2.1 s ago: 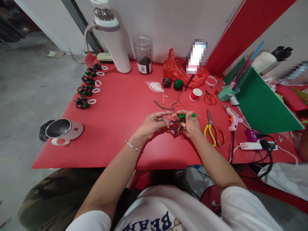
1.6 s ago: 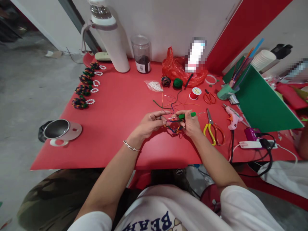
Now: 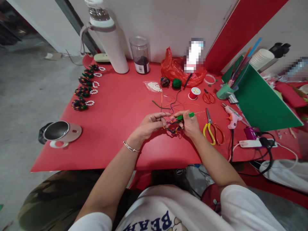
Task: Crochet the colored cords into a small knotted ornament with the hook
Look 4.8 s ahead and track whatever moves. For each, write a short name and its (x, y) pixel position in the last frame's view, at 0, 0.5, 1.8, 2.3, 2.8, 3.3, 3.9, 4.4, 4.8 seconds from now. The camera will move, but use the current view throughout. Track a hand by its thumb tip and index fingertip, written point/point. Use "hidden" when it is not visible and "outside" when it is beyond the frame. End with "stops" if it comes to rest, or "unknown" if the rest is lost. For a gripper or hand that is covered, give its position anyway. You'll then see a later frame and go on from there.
green-handled crochet hook: (185, 116) (186, 116) (186, 118) (184, 123) (180, 129) (180, 128) (175, 126) (184, 124) (184, 120)
multicolored crocheted cord piece: (173, 128) (173, 128) (172, 128) (171, 126) (166, 122) (167, 122) (165, 120) (165, 126) (170, 129)
left hand: (168, 124)/(171, 116) (170, 125)/(171, 116) (167, 124)/(169, 115) (168, 124)/(169, 114) (167, 120)/(166, 111) (167, 120)/(166, 110) (166, 117)/(165, 106) (162, 121)/(165, 113) (166, 120)/(167, 113)
right hand: (185, 109)/(175, 117) (186, 109)/(175, 117) (181, 113)/(173, 119) (175, 122)/(169, 122) (170, 126)/(166, 122) (171, 126)/(166, 122) (169, 124)/(163, 117) (173, 122)/(169, 122) (176, 118)/(172, 118)

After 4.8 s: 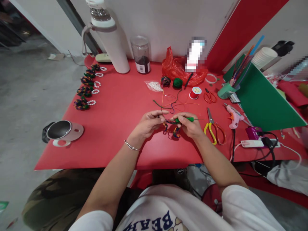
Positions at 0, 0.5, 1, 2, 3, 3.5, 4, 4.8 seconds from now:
green-handled crochet hook: (185, 119) (184, 120) (177, 126) (186, 122) (182, 122) (188, 122) (179, 121) (183, 120)
multicolored crocheted cord piece: (171, 129) (171, 125) (166, 121) (167, 125) (167, 123) (167, 127) (170, 127) (167, 124)
left hand: (167, 120)/(167, 113) (168, 117)/(166, 109) (168, 115)/(165, 107) (164, 120)/(165, 113) (165, 121)/(168, 113) (163, 124)/(167, 118) (169, 124)/(170, 114) (167, 119)/(165, 104)
right hand: (177, 118)/(172, 118) (175, 116)/(171, 116) (170, 123)/(165, 118) (176, 122)/(172, 120) (173, 124)/(168, 119) (178, 124)/(173, 122) (178, 119)/(170, 120) (174, 121)/(170, 116)

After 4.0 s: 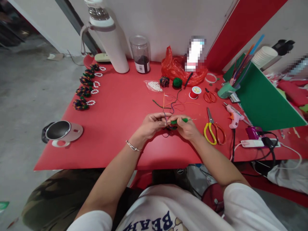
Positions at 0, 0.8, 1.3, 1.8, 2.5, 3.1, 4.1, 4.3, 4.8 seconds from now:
green-handled crochet hook: (180, 121) (183, 120) (189, 120) (185, 119) (181, 119) (185, 115) (182, 116) stops
left hand: (169, 123)/(170, 114) (167, 118)/(165, 104) (164, 123)/(168, 110) unknown
right hand: (178, 118)/(170, 120) (174, 121)/(170, 115) (179, 124)/(175, 118) (183, 117)/(176, 118) (175, 120)/(170, 116) (184, 113)/(177, 113) (181, 111)/(175, 114) stops

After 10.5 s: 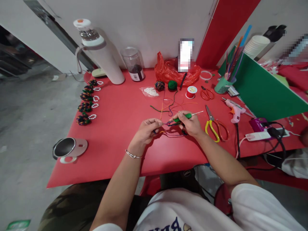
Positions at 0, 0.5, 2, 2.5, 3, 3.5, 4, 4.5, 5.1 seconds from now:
green-handled crochet hook: (183, 118) (183, 118) (179, 129) (175, 129) (176, 128) (175, 129) (176, 127) (185, 125) (180, 125)
multicolored crocheted cord piece: (170, 129) (170, 129) (163, 125) (163, 124) (161, 121) (162, 123) (162, 126) (163, 128) (166, 125)
left hand: (165, 123)/(161, 126) (165, 123)/(161, 127) (164, 120)/(161, 123) (165, 122)/(163, 123) (166, 125)/(165, 115) (164, 120)/(161, 115) (162, 122)/(162, 115) (162, 125)/(162, 118) (165, 121)/(161, 114)
right hand: (178, 112)/(173, 119) (179, 113)/(174, 119) (169, 128)/(165, 126) (168, 128)/(165, 123) (168, 127)/(166, 124) (168, 126)/(165, 123) (169, 128)/(165, 123) (174, 123)/(170, 126) (171, 122)/(168, 124)

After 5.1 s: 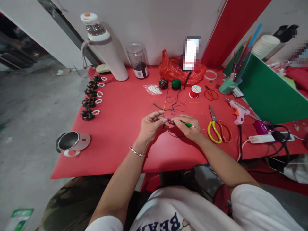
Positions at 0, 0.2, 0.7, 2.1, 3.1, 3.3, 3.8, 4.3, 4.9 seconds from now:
green-handled crochet hook: (184, 124) (181, 126) (179, 126) (178, 124) (189, 123) (190, 123) (182, 122) (181, 124) (190, 122)
multicolored crocheted cord piece: (169, 124) (168, 122) (166, 124) (169, 123) (168, 131) (168, 131) (172, 129) (171, 129) (168, 133)
left hand: (169, 119)/(165, 112) (170, 119)/(166, 112) (168, 122)/(168, 114) (170, 119)/(166, 109) (163, 127)/(168, 119) (162, 128)/(168, 120) (170, 121)/(168, 111) (170, 124)/(171, 114) (162, 129)/(170, 120)

